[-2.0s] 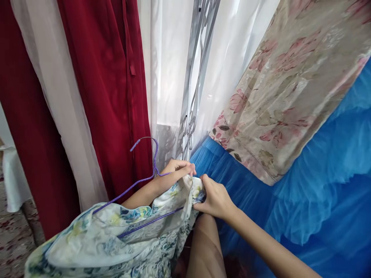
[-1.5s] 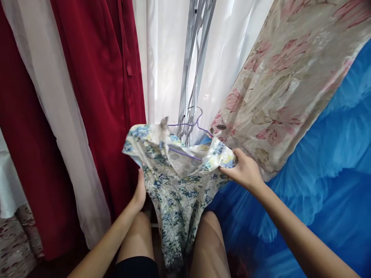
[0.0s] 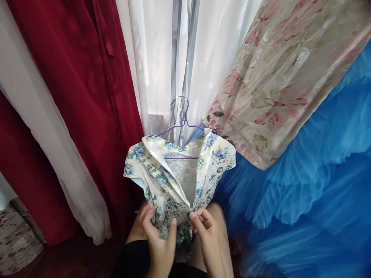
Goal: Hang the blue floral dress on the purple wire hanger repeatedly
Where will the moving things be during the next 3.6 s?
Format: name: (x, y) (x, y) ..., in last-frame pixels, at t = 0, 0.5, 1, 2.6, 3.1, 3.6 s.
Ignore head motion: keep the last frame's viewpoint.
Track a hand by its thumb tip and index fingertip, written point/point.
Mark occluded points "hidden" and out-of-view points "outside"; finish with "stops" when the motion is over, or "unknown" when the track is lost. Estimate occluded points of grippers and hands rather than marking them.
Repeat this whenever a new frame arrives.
blue floral dress: (177, 193) (172, 193) (173, 178) (206, 192) (198, 226) (191, 214)
left hand: (172, 216)/(155, 204) (180, 225)/(181, 232) (174, 228)/(182, 228) (175, 188)/(178, 189) (202, 211)/(204, 200) (152, 195)/(147, 189)
right hand: (191, 210)/(193, 222) (185, 202)/(189, 217) (188, 141)/(187, 147) (231, 210)/(228, 211) (211, 210)/(191, 207) (214, 202)/(206, 189)

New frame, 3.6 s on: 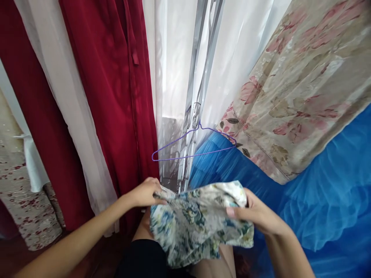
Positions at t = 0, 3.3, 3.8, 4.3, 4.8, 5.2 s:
blue floral dress: (200, 220) hidden hidden (173, 193) (178, 188) (181, 193)
purple wire hanger: (196, 141) hidden hidden (188, 143) stops

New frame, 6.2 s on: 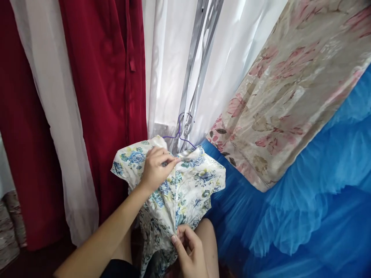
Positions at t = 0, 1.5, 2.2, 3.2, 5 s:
blue floral dress: (171, 193) (170, 189) (170, 253) (197, 221) (170, 200)
left hand: (177, 159)/(174, 164) (128, 156)/(123, 155) (175, 225)/(174, 229) (156, 230)/(144, 237) (156, 144)/(147, 150)
right hand: (175, 234)/(174, 240) (171, 201)/(175, 209) (165, 261)/(163, 247) (224, 182)/(227, 188) (231, 159)/(224, 164)

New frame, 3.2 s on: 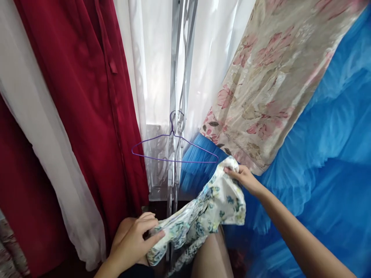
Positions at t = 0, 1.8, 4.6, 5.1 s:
blue floral dress: (203, 212) (175, 197) (173, 199) (181, 188)
left hand: (166, 228)/(155, 236) (153, 145)/(145, 153) (171, 229)/(165, 217) (187, 228)/(186, 224)
right hand: (224, 172)/(226, 176) (227, 149)/(222, 155) (191, 216)/(191, 231) (185, 227)/(181, 240)

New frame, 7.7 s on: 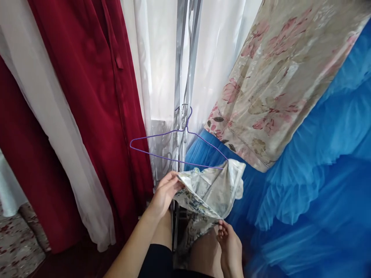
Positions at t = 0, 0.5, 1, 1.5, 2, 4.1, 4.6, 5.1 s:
blue floral dress: (209, 193) (201, 246) (201, 250) (183, 202) (171, 184) hidden hidden hidden
left hand: (178, 178)/(179, 179) (219, 223)/(222, 223) (184, 242)/(184, 239) (138, 171)/(142, 171) (162, 146)/(163, 142) unknown
right hand: (225, 221)/(224, 223) (219, 211)/(197, 213) (216, 266)/(211, 247) (208, 180)/(208, 176) (203, 160)/(202, 165) unknown

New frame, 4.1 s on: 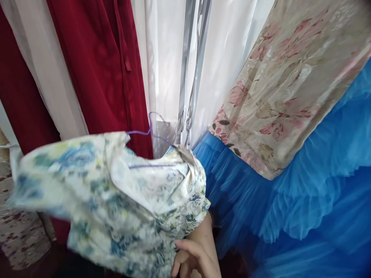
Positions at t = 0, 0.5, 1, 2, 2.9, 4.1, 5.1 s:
blue floral dress: hidden hidden hidden (171, 192) (178, 186) (171, 188) (170, 183)

